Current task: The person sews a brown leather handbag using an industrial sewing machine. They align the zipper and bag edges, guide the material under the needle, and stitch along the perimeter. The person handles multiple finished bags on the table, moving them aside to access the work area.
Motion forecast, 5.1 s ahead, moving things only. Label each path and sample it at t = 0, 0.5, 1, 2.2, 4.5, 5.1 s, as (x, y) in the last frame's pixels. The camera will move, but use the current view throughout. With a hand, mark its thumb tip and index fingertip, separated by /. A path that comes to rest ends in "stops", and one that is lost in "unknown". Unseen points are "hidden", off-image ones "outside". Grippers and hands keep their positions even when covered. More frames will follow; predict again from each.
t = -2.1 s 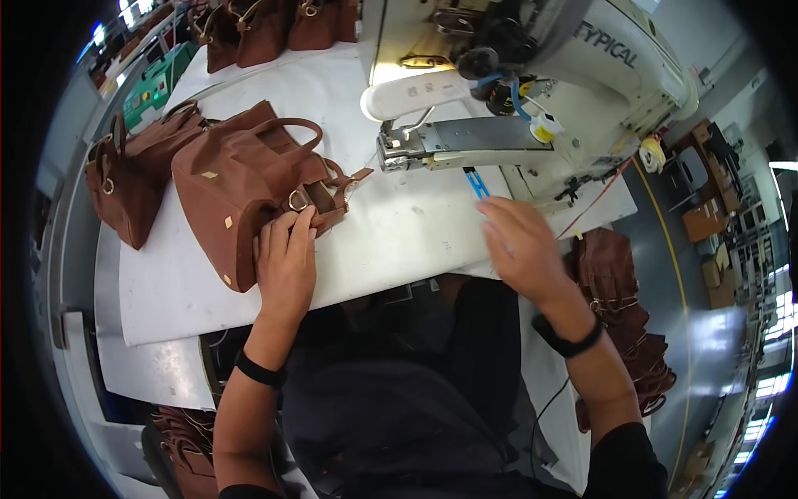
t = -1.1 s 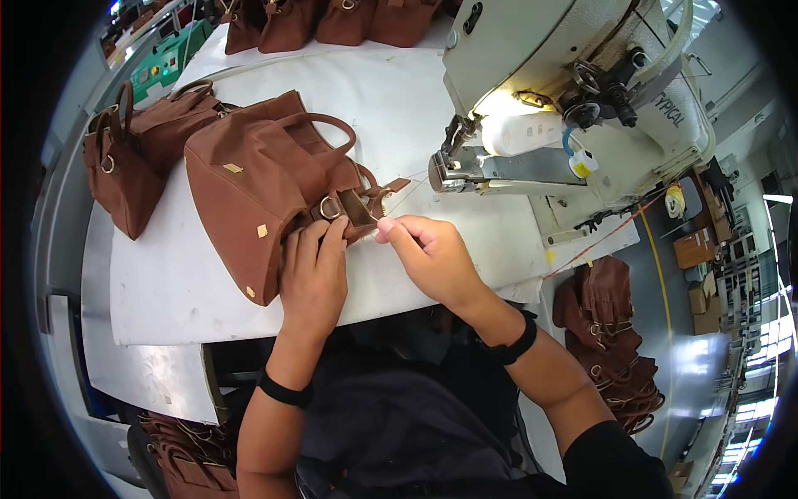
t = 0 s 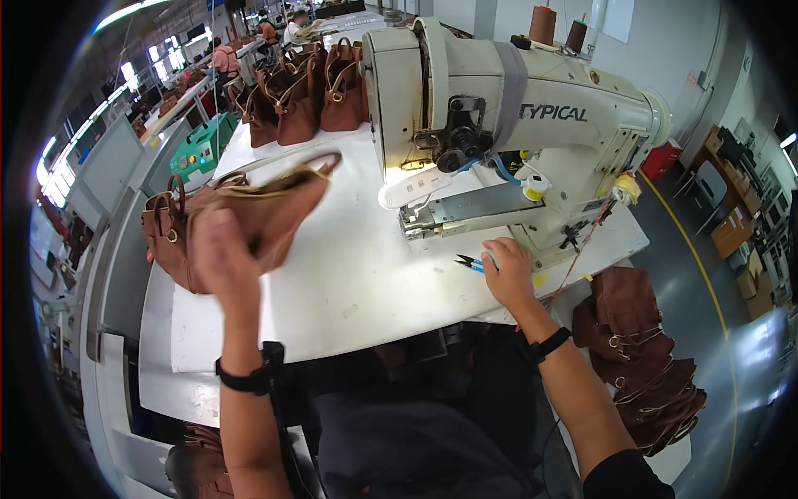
brown leather handbag: (259, 218) (323, 317) (322, 301) (312, 315) (301, 327) (274, 302)
blue thread snips: (474, 264) (481, 269) (491, 259) stops
left hand: (224, 215)/(228, 207) (223, 338)/(231, 331) (210, 326)/(218, 315) (213, 355)/(246, 375) (273, 414)/(262, 368) (232, 371)/(221, 366)
right hand: (485, 258)/(487, 245) (477, 272)/(481, 253) (412, 271)/(399, 261) (434, 290)/(411, 312) (385, 305)/(383, 265) (361, 256)/(358, 238)

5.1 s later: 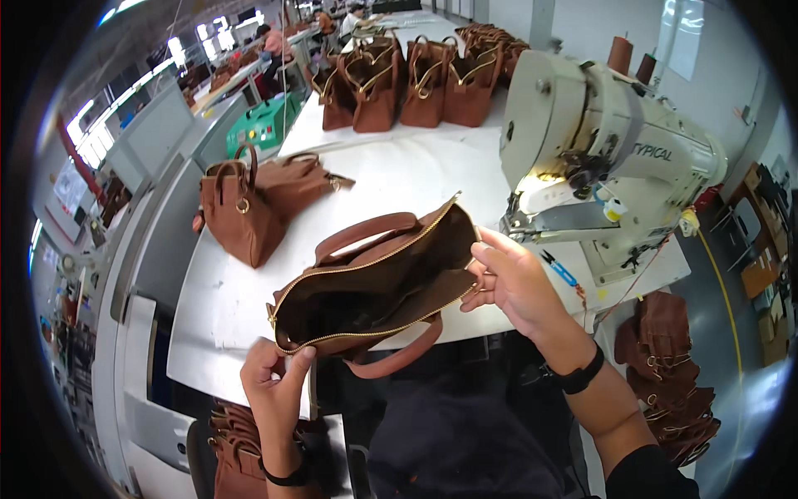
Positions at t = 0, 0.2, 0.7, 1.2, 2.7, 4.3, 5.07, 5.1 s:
brown leather handbag: (372, 289) (375, 277) (367, 275) (367, 268) (414, 95) (370, 96) hidden hidden
brown leather handbag: (241, 215) (241, 215) (241, 215) (241, 215) (241, 215) (234, 229) (383, 288) (385, 297)
left hand: (305, 356)/(293, 350) (332, 345)/(313, 316) (324, 327)/(305, 312) (353, 355)/(340, 304) (432, 119)/(426, 115) (233, 206)/(217, 197) (313, 338)/(324, 315) (322, 344)/(331, 320)
right hand: (472, 253)/(460, 236) (468, 256)/(463, 235) (456, 245)/(458, 242) (500, 286)/(494, 292) (524, 314)/(510, 317) (515, 293)/(506, 297) (498, 289)/(489, 292) (496, 288)/(487, 291)

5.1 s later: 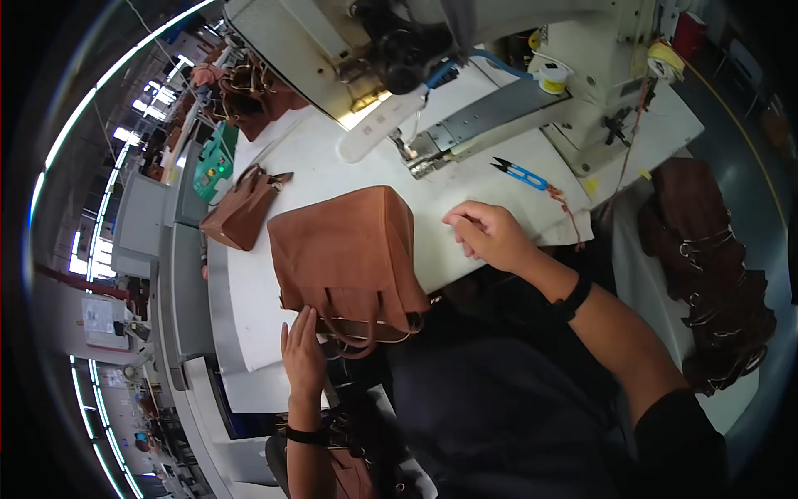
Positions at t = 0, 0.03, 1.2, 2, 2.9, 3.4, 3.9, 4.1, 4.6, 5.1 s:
brown leather handbag: (347, 259) (355, 267) (367, 238) (359, 238) (351, 232) (360, 226) (373, 206) (377, 211) (346, 215) (326, 169)
left hand: (304, 331)/(305, 307) (316, 332)/(315, 308) (383, 318)/(368, 321) (358, 317)/(356, 326) (412, 319)/(394, 281) (356, 241)/(381, 236) (350, 216)/(386, 213) (358, 220)/(401, 212) (340, 197)/(361, 184) (366, 102)/(381, 86)
right hand: (456, 221)/(450, 226) (454, 221)/(448, 226) (452, 210)/(442, 206) (464, 283)/(457, 280) (405, 259)/(399, 286) (412, 255)/(400, 264) (404, 261)/(397, 235) (400, 294)/(409, 245) (460, 262)/(449, 247) (456, 127)/(451, 108)

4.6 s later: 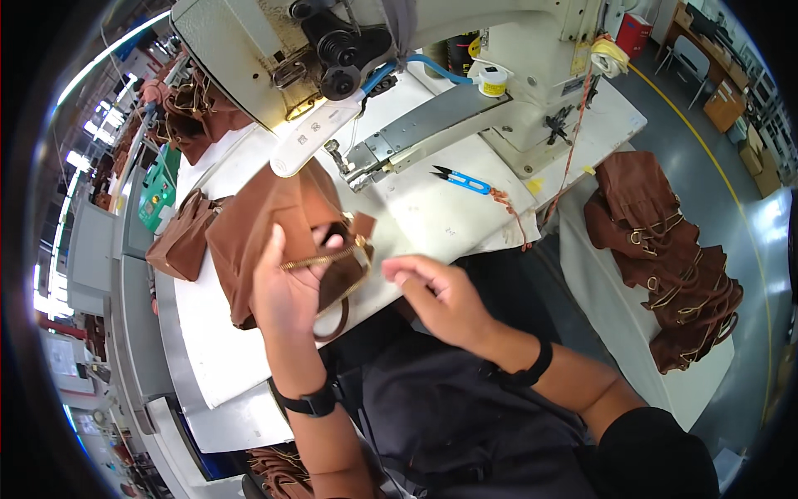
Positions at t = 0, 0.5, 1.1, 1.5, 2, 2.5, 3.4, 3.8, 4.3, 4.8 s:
brown leather handbag: (281, 243) (258, 197) (270, 170) (278, 157) (269, 179) (274, 203) (277, 196) (276, 199) (273, 208) (270, 203)
left hand: (273, 225)/(294, 209) (295, 124)/(310, 107) (305, 131)/(338, 109) (324, 117)/(347, 103) (297, 151)/(307, 131) (304, 169)/(307, 149) (329, 159)/(328, 145) (327, 162)/(330, 146) (322, 163)/(318, 146) (329, 176)/(325, 162)
right hand: (400, 279)/(388, 266) (384, 142)/(378, 123) (384, 143)/(377, 137) (391, 135)/(382, 125) (357, 138)/(363, 136) (367, 163)/(379, 152) (349, 145)/(349, 135) (351, 145)/(351, 135) (345, 142)/(358, 132) (354, 145)/(373, 131)

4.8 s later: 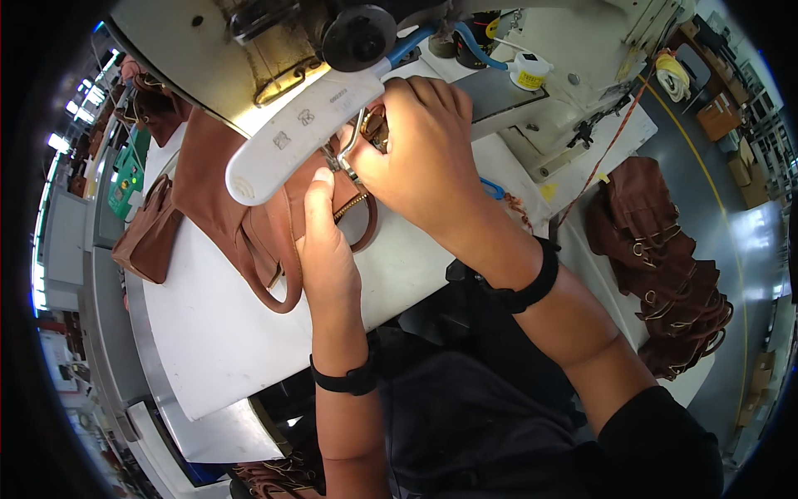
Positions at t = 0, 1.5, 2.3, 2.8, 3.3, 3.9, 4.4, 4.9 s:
brown leather handbag: (243, 206) (239, 206) (238, 203) (246, 179) (243, 186) (236, 186) (242, 192) (247, 209)
left hand: (318, 171)/(313, 151) (350, 187)/(337, 201) (350, 213)/(318, 180) (332, 219)/(339, 179) (329, 222)/(339, 187) (316, 228)/(343, 182) (320, 222)/(341, 183) (324, 223)/(330, 187)
right hand: (353, 133)/(378, 116) (348, 136)/(378, 117) (356, 133)/(383, 118) (491, 123)/(489, 84) unknown

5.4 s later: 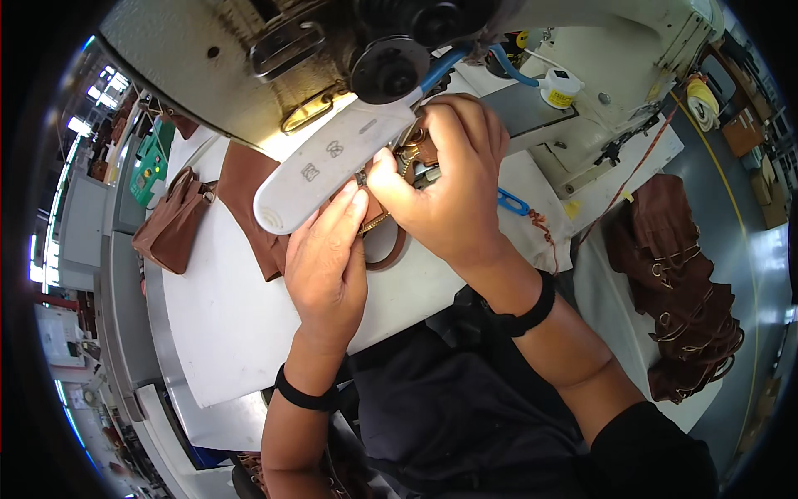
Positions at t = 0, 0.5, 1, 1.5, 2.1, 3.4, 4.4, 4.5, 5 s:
brown leather handbag: (256, 206) (302, 196) (273, 209) (253, 202) (252, 201) (253, 201) (249, 204) stops
left hand: (352, 231)/(363, 199) (343, 228)/(353, 191) (350, 233)/(363, 207) (349, 224)/(357, 202) (346, 214)/(356, 195) (351, 204)/(355, 192) stops
right hand: (384, 158)/(409, 132) (378, 214)/(367, 236) (382, 206)/(378, 228) (383, 195)/(382, 220) (386, 182)/(388, 211) (385, 157)/(387, 170) stops

